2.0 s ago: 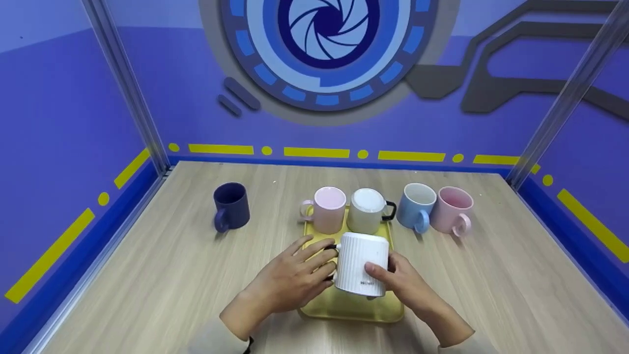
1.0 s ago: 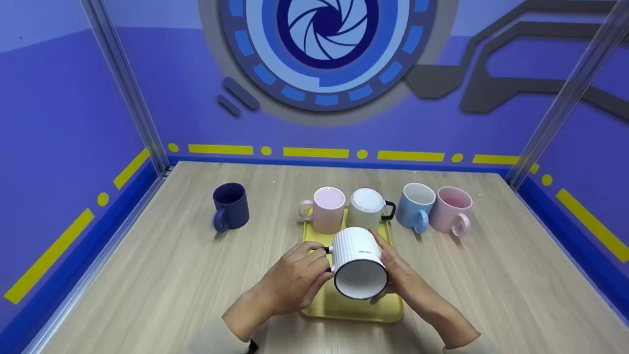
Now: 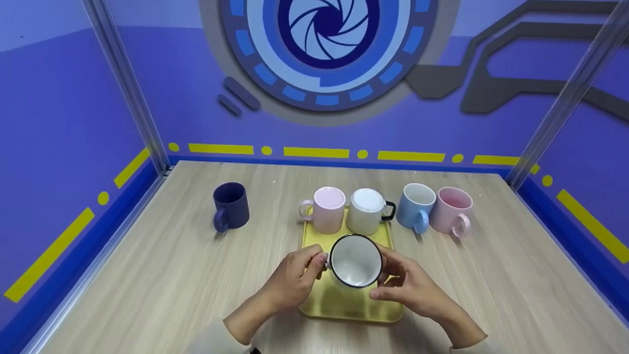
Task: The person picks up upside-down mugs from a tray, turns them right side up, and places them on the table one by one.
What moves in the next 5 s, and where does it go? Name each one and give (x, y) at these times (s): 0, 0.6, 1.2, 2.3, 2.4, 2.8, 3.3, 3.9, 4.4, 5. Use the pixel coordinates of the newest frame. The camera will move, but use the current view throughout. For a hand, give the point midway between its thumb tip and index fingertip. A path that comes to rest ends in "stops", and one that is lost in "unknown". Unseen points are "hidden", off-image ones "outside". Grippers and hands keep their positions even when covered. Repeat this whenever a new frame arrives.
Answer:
white ribbed mug with black rim and handle: (356, 264) (355, 267) (354, 269) (350, 270) (349, 270) (343, 265) (323, 242) (283, 218) (274, 214) (269, 209)
left hand: (329, 267) (331, 264) (331, 265) (328, 266) (327, 266) (321, 262) (302, 247) (276, 234) (273, 229) (272, 222)
right hand: (371, 270) (372, 276) (371, 277) (402, 285) (402, 287) (399, 293) stops

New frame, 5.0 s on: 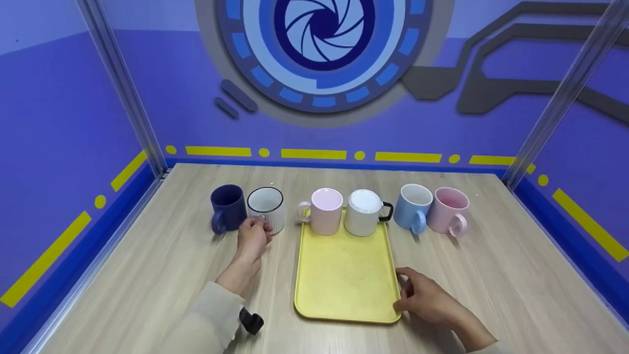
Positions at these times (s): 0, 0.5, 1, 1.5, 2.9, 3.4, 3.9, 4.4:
left hand: (270, 224) (268, 222) (265, 219) (259, 228) (303, 224) (303, 209) (309, 216) (312, 220)
right hand: (397, 293) (397, 293) (396, 292) (396, 291) (367, 249) (349, 235) (341, 233) (342, 234)

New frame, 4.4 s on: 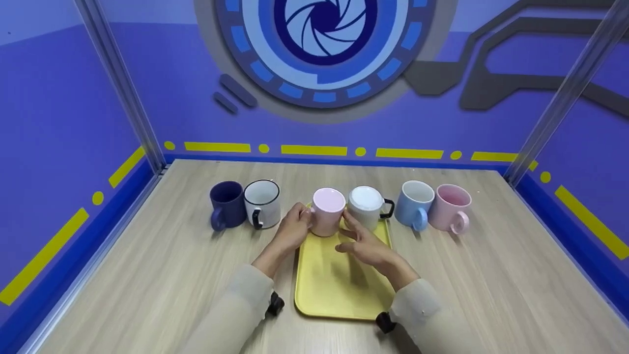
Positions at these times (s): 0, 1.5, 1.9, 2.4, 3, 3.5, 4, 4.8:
light pink mug: (327, 211) (350, 249) (355, 259) (358, 265) stops
left hand: (313, 218) (328, 249) (331, 259) (333, 262) (335, 260) (337, 270) (334, 281) (337, 276)
right hand: (343, 231) (358, 252) (359, 262) (358, 269) (358, 268) (359, 264) (362, 262) (364, 259)

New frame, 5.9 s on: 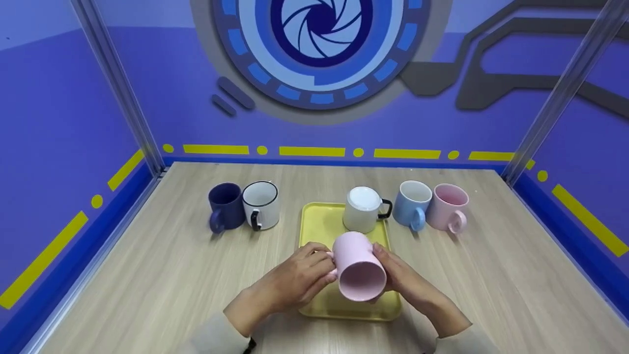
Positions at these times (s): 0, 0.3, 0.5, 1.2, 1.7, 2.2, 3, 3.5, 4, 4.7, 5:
light pink mug: (359, 266) (361, 270) (362, 272) (359, 268) (357, 268) (355, 269) (352, 266) (350, 264) (348, 261) (336, 256) (322, 253)
left hand: (339, 277) (340, 276) (339, 277) (337, 272) (338, 263) (336, 263) (333, 265) (331, 263) (329, 262) (313, 265) (304, 266)
right hand: (370, 255) (372, 261) (372, 261) (372, 263) (377, 271) (374, 271) (381, 267) (399, 273) (395, 285) stops

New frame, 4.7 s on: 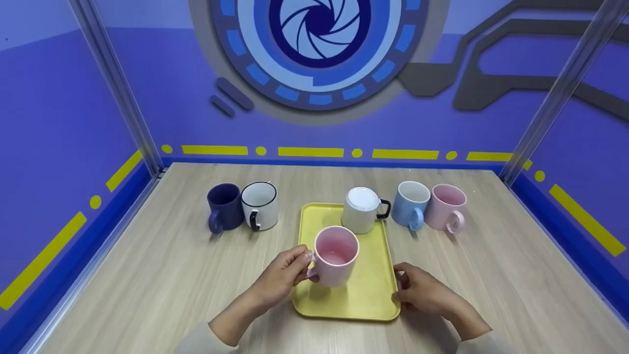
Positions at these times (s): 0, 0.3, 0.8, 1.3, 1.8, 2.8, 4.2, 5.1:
light pink mug: (335, 256) (321, 253) (292, 246) (259, 242) (235, 238) (231, 232) stops
left hand: (312, 265) (303, 266) (276, 263) (250, 263) (234, 258) (232, 247) (238, 254) (310, 259)
right hand: (394, 287) (393, 287) (393, 287) (394, 287) (393, 288) (394, 286) (393, 284) (400, 256)

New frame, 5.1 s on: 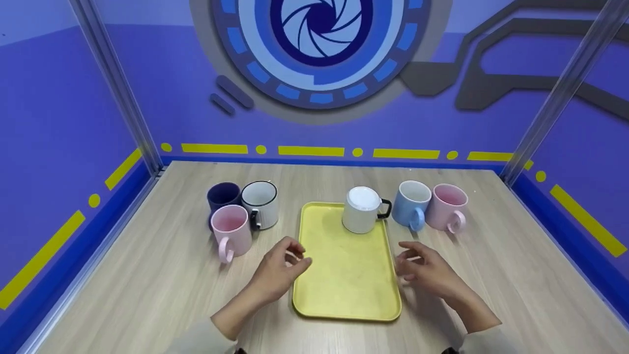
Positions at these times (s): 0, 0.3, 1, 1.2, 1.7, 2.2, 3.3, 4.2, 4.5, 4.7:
white mug with squared black handle: (361, 209) (361, 209) (361, 209) (361, 209) (361, 210) (362, 210) (358, 218) (351, 241) (350, 251) (349, 255)
left hand: (311, 259) (325, 249) (349, 227) (351, 223) (355, 213) (361, 213) (357, 222) (354, 241) (354, 251) (354, 254)
right hand: (401, 256) (399, 248) (396, 230) (394, 225) (392, 219) (394, 221) (393, 228) (386, 247) (385, 254) (384, 258)

